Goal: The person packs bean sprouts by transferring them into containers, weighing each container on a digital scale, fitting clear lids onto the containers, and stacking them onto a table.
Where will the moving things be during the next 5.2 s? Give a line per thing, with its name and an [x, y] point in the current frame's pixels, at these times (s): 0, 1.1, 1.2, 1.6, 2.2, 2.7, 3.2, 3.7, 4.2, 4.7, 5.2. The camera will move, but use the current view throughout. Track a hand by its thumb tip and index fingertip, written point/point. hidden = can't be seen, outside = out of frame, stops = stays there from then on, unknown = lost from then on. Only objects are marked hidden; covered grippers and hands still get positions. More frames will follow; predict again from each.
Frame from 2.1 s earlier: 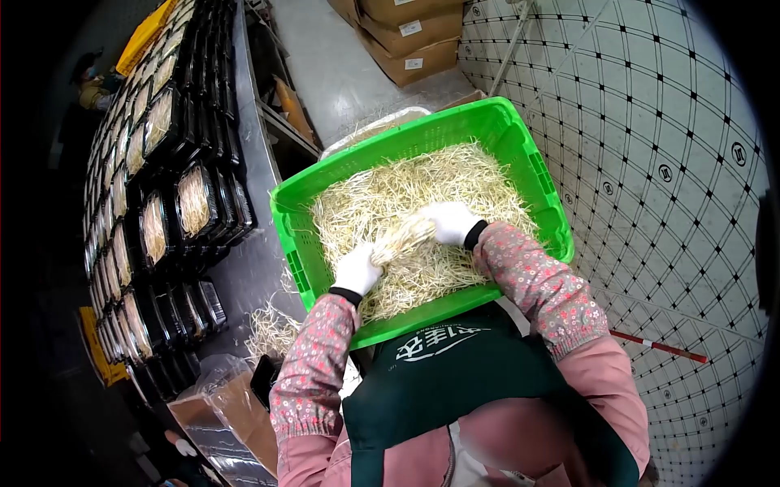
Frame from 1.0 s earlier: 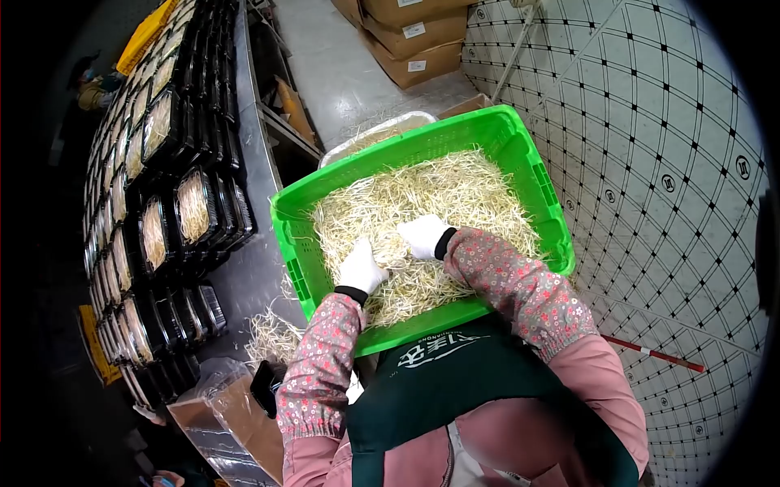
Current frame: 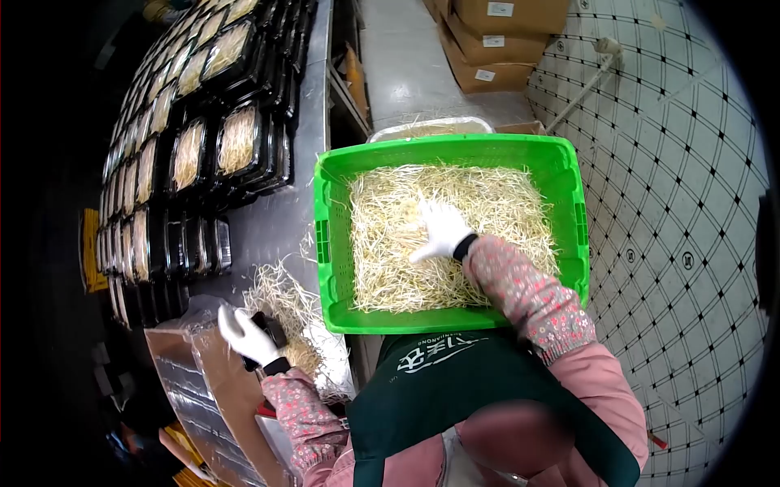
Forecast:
black plastic tray: [263, 335] [235, 387] [240, 415] [275, 459] [275, 468] [279, 456] [275, 456] [273, 450] stops
handful of bean sprouts: [414, 225] [303, 310] [279, 360] [278, 457] [277, 461] [279, 446] [281, 454] [267, 452] stops
bunch of bean sprouts: hidden hidden hidden [280, 431] [280, 431] [280, 431] [280, 431] [280, 431] [278, 357] [254, 357] [272, 355]
left hand: [241, 312]/[223, 309] [244, 385]/[213, 397] [258, 400]/[224, 408] [284, 464]/[272, 468] [285, 467]/[264, 469] [286, 452]/[265, 451] [291, 459]/[267, 461] [266, 460]/[241, 465] [296, 373]/[267, 365] [286, 387]/[273, 381] [291, 366]/[256, 353]
right hand: [414, 260]/[424, 201] [330, 317]/[316, 297] [295, 358]/[285, 347] [284, 452]/[265, 458] [271, 449]/[243, 445] [245, 454]/[243, 449] [281, 451]/[273, 445] [231, 390]/[207, 368] [290, 346]/[261, 338] [252, 339]/[243, 328] [282, 341]/[261, 336]

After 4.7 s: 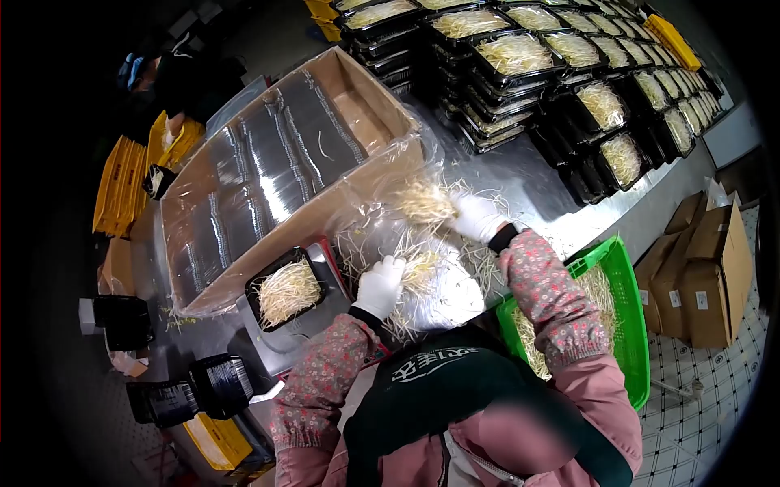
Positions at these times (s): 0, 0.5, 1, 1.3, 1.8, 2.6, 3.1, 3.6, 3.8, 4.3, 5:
bunch of bean sprouts: [422, 231] [422, 246] [426, 260] [412, 256] [392, 257] [253, 319] [277, 309] [269, 319] stops
left hand: [399, 281]/[400, 264] [415, 271]/[408, 222] [400, 271]/[403, 255] [390, 289]/[376, 256] [347, 343]/[342, 325] [251, 313]/[235, 294] [276, 303]/[265, 285] [259, 307]/[239, 289] [221, 320]/[210, 303] [275, 308]/[258, 289] [278, 305]/[264, 289]
right hand: [447, 223]/[451, 205] [444, 252]/[434, 222] [455, 211]/[457, 201] [430, 245]/[424, 214] [409, 270]/[404, 231] [292, 309]/[262, 280] [307, 283]/[304, 276] [360, 250]/[357, 238] [395, 259]/[383, 223] [285, 324]/[264, 288] [343, 259]/[344, 243]

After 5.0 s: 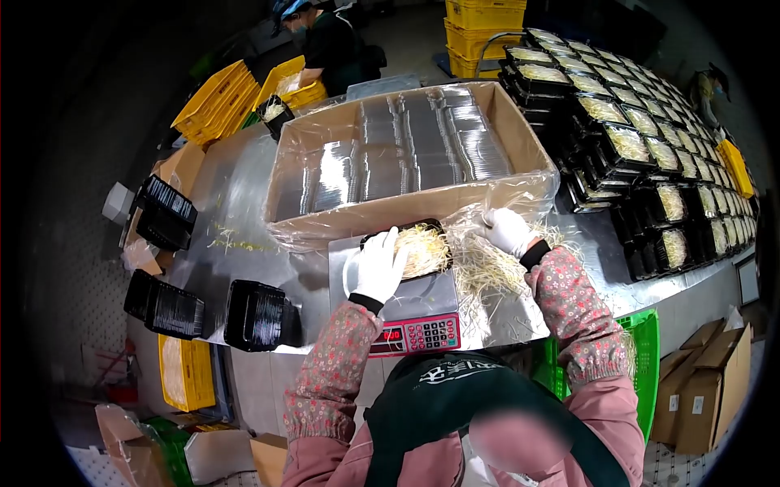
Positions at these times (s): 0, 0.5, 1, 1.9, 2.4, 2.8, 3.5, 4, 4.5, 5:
clear plastic lid: hidden hidden hidden hidden hidden hidden hidden hidden [479, 165] [498, 167]
left hand: [402, 253]/[394, 234] [413, 261]/[405, 231] [392, 264]/[371, 221] [300, 295]/[291, 284] [413, 262]/[410, 234] [389, 277]/[364, 233] [424, 271]/[408, 232] [424, 266]/[408, 224] [409, 254]/[404, 232] [313, 246]/[317, 232]
right hand: [478, 237]/[480, 227] [444, 248]/[443, 244] [515, 252]/[518, 244] [490, 283]/[491, 251] [461, 246]/[463, 245] [480, 245]/[483, 241] [412, 236]/[416, 223] [447, 204]/[446, 189] [482, 171]/[476, 160] [512, 161]/[515, 153]

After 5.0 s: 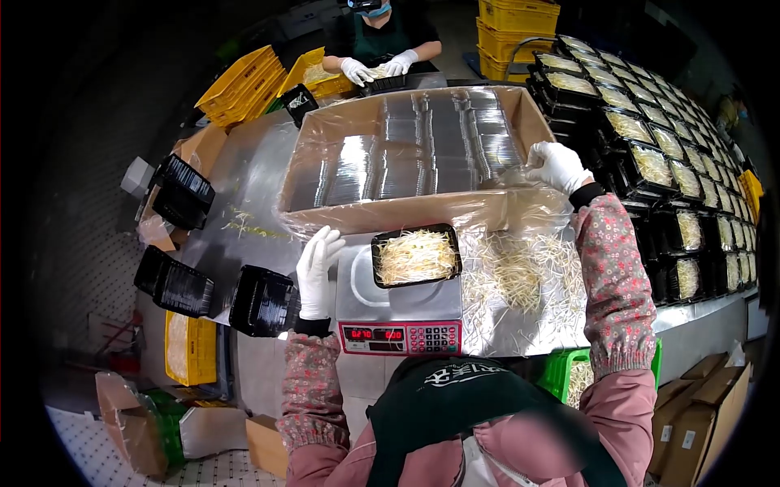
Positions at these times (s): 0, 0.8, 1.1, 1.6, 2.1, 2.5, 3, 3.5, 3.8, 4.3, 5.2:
black plastic tray: [416, 256] [416, 256] [416, 256] [416, 256] [417, 261] [416, 263] [413, 251] [411, 250] [430, 254] [550, 308] [703, 271]
clear plastic lid: [517, 178] [497, 171] [419, 251] [415, 252] [417, 258] [416, 260] [413, 250] [411, 247] [430, 252] [552, 306] [706, 269]
bunch of bean sprouts: [416, 256] [416, 256] [416, 256] [416, 256] [417, 261] [416, 263] [413, 251] [405, 253] [430, 254] [549, 308] [704, 269]
left hand: [321, 243]/[327, 228] [342, 238]/[364, 229] [342, 232]/[358, 224] [384, 279]/[373, 253] [375, 243]/[376, 241] [378, 254]/[378, 250] [382, 277]/[380, 278] [408, 271]/[422, 275] [395, 283]/[395, 276] [480, 274]/[477, 246] [392, 261]/[381, 242]
right hand: [531, 173]/[535, 165] [511, 185]/[512, 185] [473, 259]/[461, 251] [460, 282]/[453, 249] [445, 229]/[447, 229] [450, 235]/[455, 240] [450, 265]/[455, 268] [381, 245]/[389, 219] [456, 244]/[457, 242] [573, 309]/[571, 311] [706, 295]/[696, 296]

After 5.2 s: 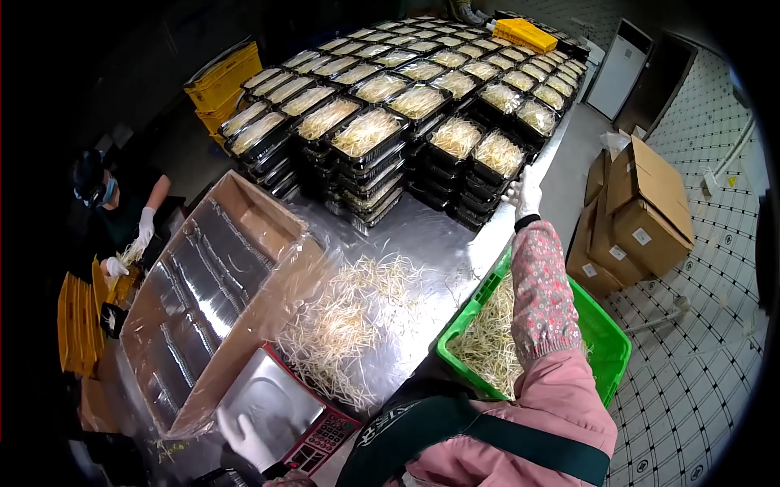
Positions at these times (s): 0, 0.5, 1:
black plastic tray: outside outside [162, 456]
left hand: [237, 420]/[221, 413] outside [187, 465]/[184, 466]
right hand: [523, 168]/[515, 177] [431, 329]/[430, 317] [419, 348]/[423, 335]

